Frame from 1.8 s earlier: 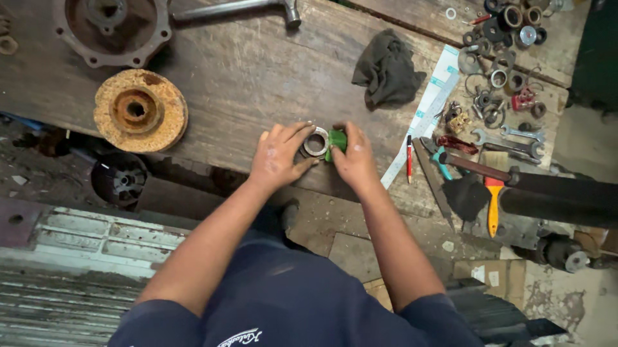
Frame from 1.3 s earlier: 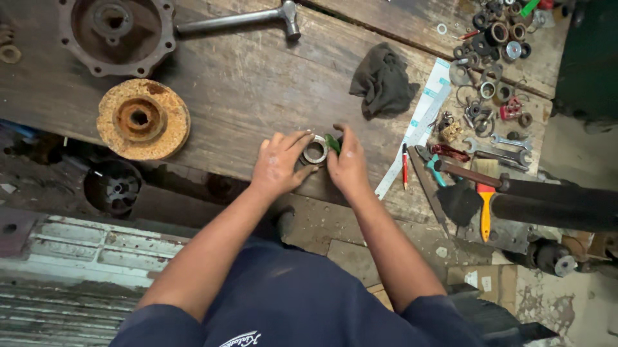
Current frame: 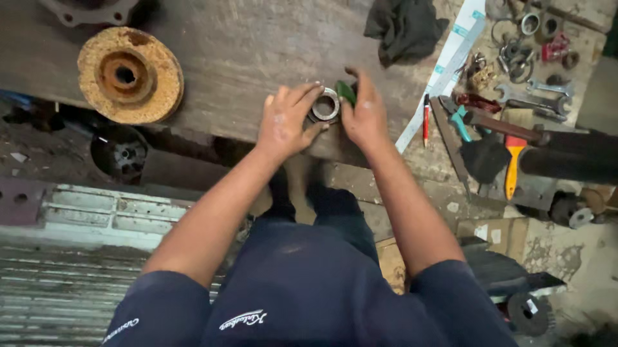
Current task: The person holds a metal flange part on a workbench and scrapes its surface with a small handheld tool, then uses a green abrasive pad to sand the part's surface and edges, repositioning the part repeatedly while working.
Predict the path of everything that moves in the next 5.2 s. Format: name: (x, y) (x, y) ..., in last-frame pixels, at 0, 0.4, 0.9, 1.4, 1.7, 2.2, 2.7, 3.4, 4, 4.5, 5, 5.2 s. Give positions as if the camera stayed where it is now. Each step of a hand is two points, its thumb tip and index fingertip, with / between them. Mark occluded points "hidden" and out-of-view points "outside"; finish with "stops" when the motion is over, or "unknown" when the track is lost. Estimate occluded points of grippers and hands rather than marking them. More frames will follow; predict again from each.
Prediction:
green abrasive pad: (346, 93) (344, 111) (340, 112) (342, 109) (344, 115) (343, 112) (347, 94) (344, 110) (345, 117) (340, 116) (345, 100) (344, 97)
right hand: (345, 106)/(351, 77) (342, 107)/(349, 79) (342, 108)/(350, 76) (343, 107)/(351, 78) (344, 112)/(353, 83) (342, 116)/(350, 95) (344, 107)/(353, 76) (340, 104)/(353, 75) (348, 117)/(355, 105) (341, 114)/(347, 93) (343, 106)/(348, 81) (344, 105)/(352, 79)

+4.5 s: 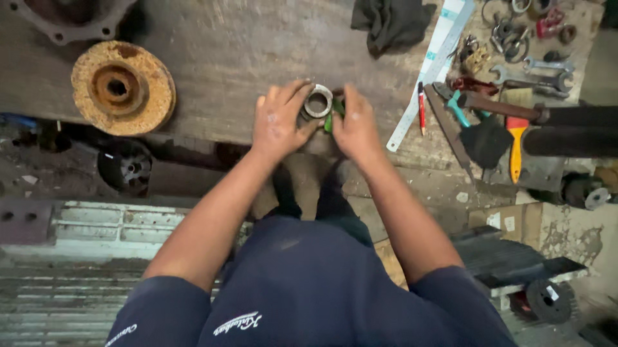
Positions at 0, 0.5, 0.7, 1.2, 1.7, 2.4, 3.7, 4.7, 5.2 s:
small metal flange: (318, 102) (318, 102) (319, 103) (318, 103) (316, 101) (318, 105) (311, 121) stops
green abrasive pad: (335, 112) (339, 95) (337, 92) (340, 93) (339, 92) (366, 143) (364, 160) (331, 119) (329, 106)
left hand: (319, 125)/(311, 85) (320, 126)/(310, 85) (321, 125)/(310, 83) (320, 125)/(309, 83) (319, 124)/(307, 83) (321, 129)/(311, 84) (309, 138)/(307, 102) stops
right hand: (336, 109)/(340, 88) (337, 101)/(340, 75) (338, 100)/(344, 73) (337, 102)/(343, 76) (336, 104)/(345, 71) (365, 141)/(370, 129) (362, 157)/(363, 144) (329, 115)/(335, 98) (330, 115)/(338, 97)

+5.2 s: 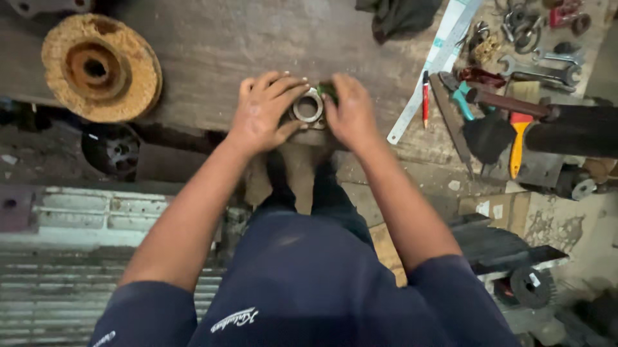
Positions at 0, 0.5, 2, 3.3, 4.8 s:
green abrasive pad: (327, 93) (329, 111) (353, 134) (353, 134) (325, 124)
right hand: (328, 102)/(337, 83) (329, 111)/(339, 94) (354, 127)/(362, 116) (353, 127)/(359, 112) (334, 104)/(355, 85)

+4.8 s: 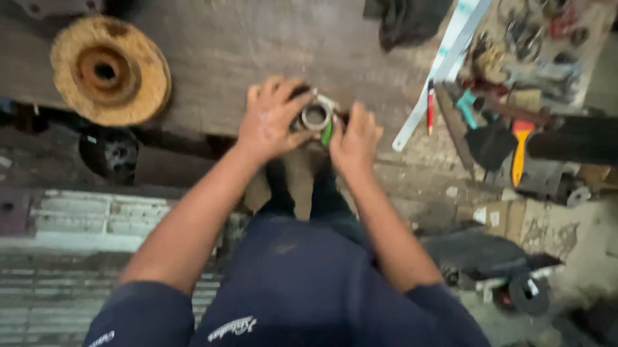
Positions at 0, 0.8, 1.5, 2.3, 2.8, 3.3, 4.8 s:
small metal flange: (316, 115) (310, 108) (311, 104) stops
green abrasive pad: (329, 130) (337, 115) (330, 113) (339, 121) (336, 123) (342, 120) (337, 109)
left hand: (313, 137)/(313, 93) (314, 131)/(306, 86) (311, 125)/(312, 84) (312, 123)/(307, 84) stops
right hand: (339, 111)/(359, 92) (341, 112)/(346, 99) (326, 131)/(337, 110) (305, 165)/(328, 115) (305, 172)/(332, 115) (311, 169)/(331, 122) (307, 166)/(327, 116)

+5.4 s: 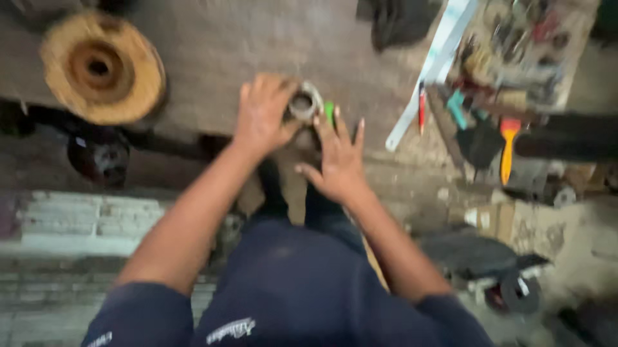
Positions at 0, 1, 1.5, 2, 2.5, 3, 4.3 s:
green abrasive pad: (328, 115) (328, 109) (329, 106) (337, 107) (326, 119) (337, 98) (338, 99)
right hand: (297, 162)/(319, 107) (294, 159)/(325, 100) (298, 160)/(324, 105) (349, 131)/(341, 116) (314, 128)/(323, 110) (327, 121)/(325, 110) (300, 155)/(322, 102)

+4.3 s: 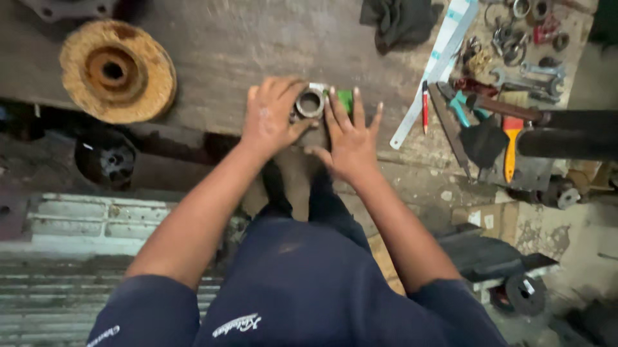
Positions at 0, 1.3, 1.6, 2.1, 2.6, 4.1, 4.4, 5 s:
green abrasive pad: (343, 101) (337, 105) (335, 115) (339, 104) (337, 115) (329, 107) (329, 107) (333, 94)
right hand: (305, 156)/(326, 104) (309, 148)/(326, 103) (307, 153)/(327, 107) (306, 147)/(323, 102) (321, 146)/(326, 113) (330, 108)/(334, 97) (329, 108)/(333, 99) (333, 109)/(341, 101)

